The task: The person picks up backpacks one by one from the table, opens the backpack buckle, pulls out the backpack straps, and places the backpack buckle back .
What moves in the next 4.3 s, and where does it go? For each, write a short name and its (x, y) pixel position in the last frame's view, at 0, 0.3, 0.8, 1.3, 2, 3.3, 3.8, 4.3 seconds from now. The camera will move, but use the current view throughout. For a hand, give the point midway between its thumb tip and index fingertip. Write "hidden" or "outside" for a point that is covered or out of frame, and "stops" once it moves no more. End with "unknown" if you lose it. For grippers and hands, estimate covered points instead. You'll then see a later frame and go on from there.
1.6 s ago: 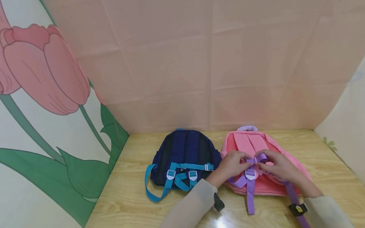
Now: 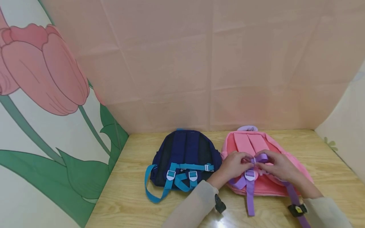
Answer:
right hand: (262, 161) (262, 161) (263, 160) (265, 161) (270, 159) (272, 160) (263, 162) (262, 163)

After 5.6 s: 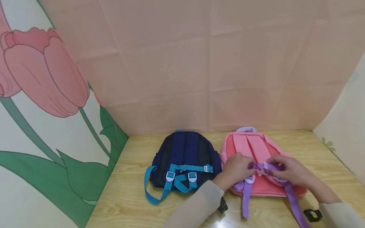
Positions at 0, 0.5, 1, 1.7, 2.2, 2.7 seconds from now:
right hand: (274, 168) (280, 171) (287, 170) (297, 169) (301, 169) (302, 168)

